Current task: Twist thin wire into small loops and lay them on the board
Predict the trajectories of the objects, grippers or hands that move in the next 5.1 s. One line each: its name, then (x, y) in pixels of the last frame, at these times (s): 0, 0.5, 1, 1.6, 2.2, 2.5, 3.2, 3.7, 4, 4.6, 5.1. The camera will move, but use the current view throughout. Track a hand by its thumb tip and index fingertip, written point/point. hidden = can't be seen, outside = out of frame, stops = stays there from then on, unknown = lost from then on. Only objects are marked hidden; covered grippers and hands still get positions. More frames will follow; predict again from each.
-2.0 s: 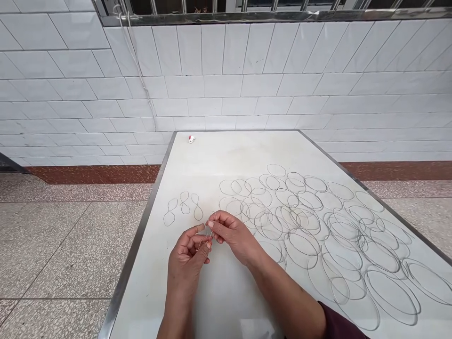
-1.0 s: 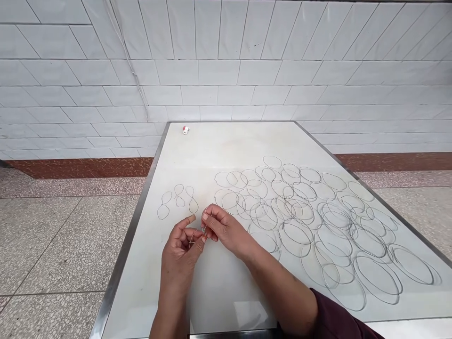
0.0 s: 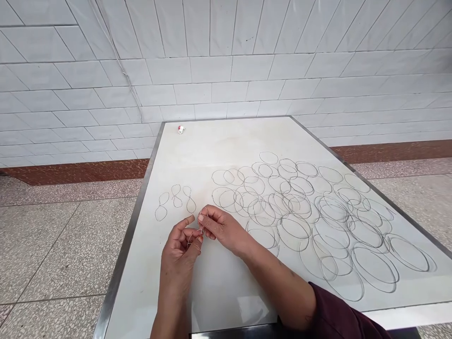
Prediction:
thin wire figure-eight loop: (199, 233) (199, 233) (200, 232) (200, 235) (197, 235) (197, 235) (196, 234) (192, 233) (191, 235) stops
left hand: (202, 234)/(195, 218) (202, 234)/(194, 218) (196, 230)/(191, 219) (197, 232)/(187, 217) (195, 231)/(178, 215) (195, 230)/(180, 216) (194, 231)/(183, 215) (191, 230)/(181, 216) (191, 231)/(182, 218) (191, 231)/(182, 215) (189, 232)/(176, 216)
right hand: (198, 217)/(203, 227) (197, 219)/(201, 225) (197, 218)/(202, 223) (196, 223)/(200, 229) (195, 222)/(199, 229) (194, 223)/(199, 229) (192, 223)/(195, 228) (191, 230)/(189, 226) (190, 229)/(189, 230) (190, 226)/(189, 229) (189, 232)/(185, 229)

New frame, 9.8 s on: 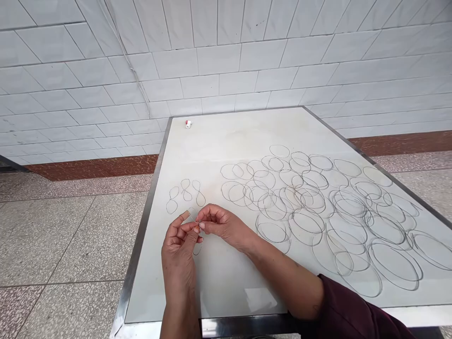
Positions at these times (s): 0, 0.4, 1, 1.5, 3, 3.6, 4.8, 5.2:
right hand: (199, 225)/(200, 223) (200, 223)/(202, 224) (200, 222)/(202, 223) (200, 222)/(202, 223) (200, 233)/(196, 229) (198, 233)/(197, 232) (200, 227)/(202, 228) (200, 226)/(202, 230)

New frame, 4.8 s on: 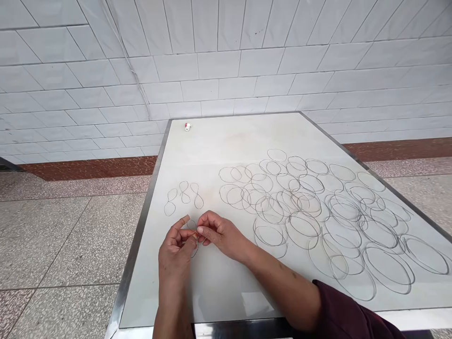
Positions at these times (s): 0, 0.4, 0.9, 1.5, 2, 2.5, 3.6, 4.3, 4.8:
thin wire figure-eight loop: (196, 236) (196, 235) (196, 233) (196, 232) (199, 221) (185, 226) (183, 224) stops
left hand: (197, 232)/(188, 218) (198, 231)/(189, 217) (198, 232)/(187, 213) (193, 227)/(186, 213) (188, 232)/(182, 218) (178, 239)/(171, 223) (179, 238)/(173, 220) stops
right hand: (198, 230)/(200, 230) (198, 229)/(200, 233) (199, 227)/(199, 230) (200, 225)/(201, 227) (197, 219)/(197, 217) (185, 219)/(186, 212) (189, 220)/(184, 213) (188, 221)/(184, 209) (191, 221)/(178, 216)

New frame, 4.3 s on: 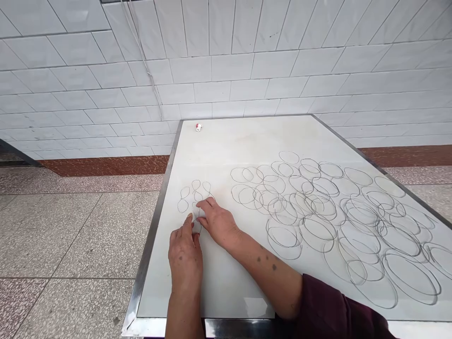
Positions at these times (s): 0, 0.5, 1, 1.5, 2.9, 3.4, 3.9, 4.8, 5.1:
left hand: (192, 234)/(191, 216) (191, 234)/(189, 215) (190, 234)/(187, 216) (189, 234)/(188, 216) (187, 230)/(185, 216) (176, 231)/(175, 213) (190, 281)/(199, 262) (199, 288)/(208, 270) (186, 270)/(187, 253)
right hand: (201, 218)/(197, 206) (204, 218)/(191, 212) (202, 217)/(191, 217) (198, 220)/(193, 222) (197, 219)/(186, 217) (215, 198)/(204, 195) outside (314, 315)/(300, 317) outside

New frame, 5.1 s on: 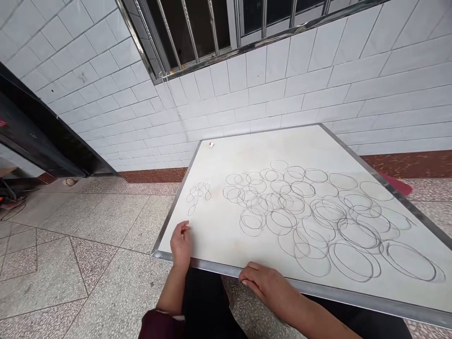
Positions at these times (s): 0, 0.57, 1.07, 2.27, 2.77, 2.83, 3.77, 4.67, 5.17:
thin wire figure-eight loop: (193, 206) (193, 206) (193, 206) (202, 225) (215, 241) (217, 243) (216, 258) (214, 262) (213, 276)
left hand: (185, 229)/(188, 221) (181, 216)/(179, 209) (182, 215)/(181, 209) (196, 225)/(197, 219) (213, 244)/(213, 238) (215, 246)/(215, 239) (214, 260)/(215, 249) (214, 263)/(212, 246) (214, 268)/(214, 243)
right hand: (245, 279)/(239, 285) (214, 219)/(210, 222) (200, 196)/(195, 196) (209, 223)/(207, 224) (219, 249)/(218, 248) (219, 249)/(219, 248) (214, 257)/(217, 261) (212, 261)/(214, 262) (212, 263)/(210, 262)

